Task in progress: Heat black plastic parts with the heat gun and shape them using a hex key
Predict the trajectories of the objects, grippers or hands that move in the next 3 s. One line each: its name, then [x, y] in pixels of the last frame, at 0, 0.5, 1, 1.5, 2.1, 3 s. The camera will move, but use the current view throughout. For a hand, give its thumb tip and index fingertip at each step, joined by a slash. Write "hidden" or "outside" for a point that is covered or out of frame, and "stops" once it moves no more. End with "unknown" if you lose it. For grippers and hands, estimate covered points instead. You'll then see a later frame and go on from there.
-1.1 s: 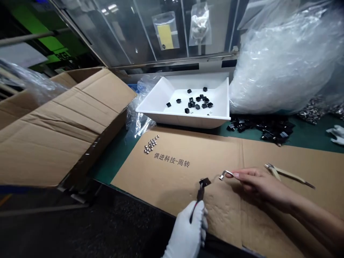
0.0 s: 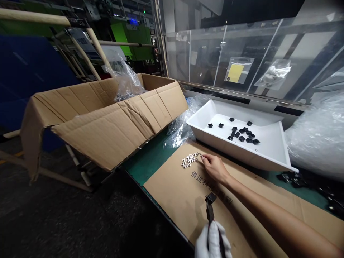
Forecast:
red and black pliers: hidden [207, 214] [200, 206] [163, 204] [190, 191] [198, 179]
metal hex key: [201, 156] [201, 159] [201, 161] [196, 177] [222, 150] [201, 163]
black plastic part: hidden [206, 194] [186, 186] [187, 188] hidden hidden
right hand: [199, 158]/[199, 156] [200, 162]/[200, 161] [199, 164]/[199, 164] [190, 187]/[192, 178] [223, 149]/[219, 148] [199, 164]/[199, 163]

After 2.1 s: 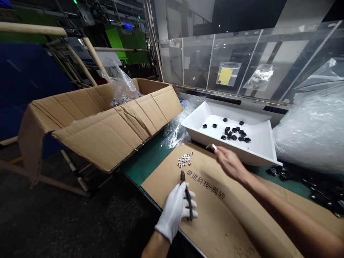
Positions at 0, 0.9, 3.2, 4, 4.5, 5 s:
red and black pliers: [185, 188] [193, 176] [273, 227] outside outside outside
metal hex key: [214, 148] [198, 161] [286, 237] stops
black plastic part: hidden hidden outside outside [313, 254] outside
left hand: [188, 181]/[189, 187] [193, 171]/[197, 176] [290, 250]/[276, 223] outside/[297, 254] outside outside
right hand: [215, 147]/[212, 147] [194, 163]/[194, 162] outside outside/[326, 254] outside/[310, 245] outside/[312, 248]

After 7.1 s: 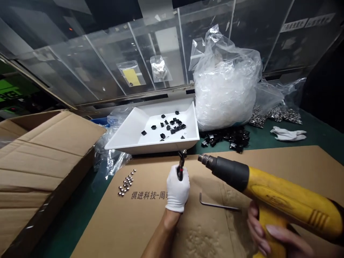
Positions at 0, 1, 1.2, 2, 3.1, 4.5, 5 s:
red and black pliers: [181, 167] [190, 170] stops
black plastic part: [183, 153] [194, 157] stops
yellow heat gun: [271, 193] hidden hidden [280, 198] [290, 196] stops
left hand: [184, 167]/[184, 171] [190, 174]/[189, 173] stops

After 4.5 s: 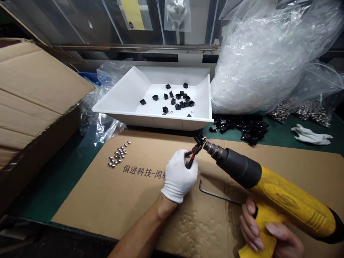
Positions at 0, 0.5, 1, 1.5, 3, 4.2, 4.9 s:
yellow heat gun: [279, 191] [278, 191] [279, 192] [278, 191] [275, 191] [274, 189] [267, 185]
right hand: [272, 228]/[255, 214] [270, 226]/[254, 213] [271, 227]/[254, 214] [270, 227]/[254, 214] [269, 226]/[253, 213] [269, 225]/[254, 212] [263, 219]/[251, 207]

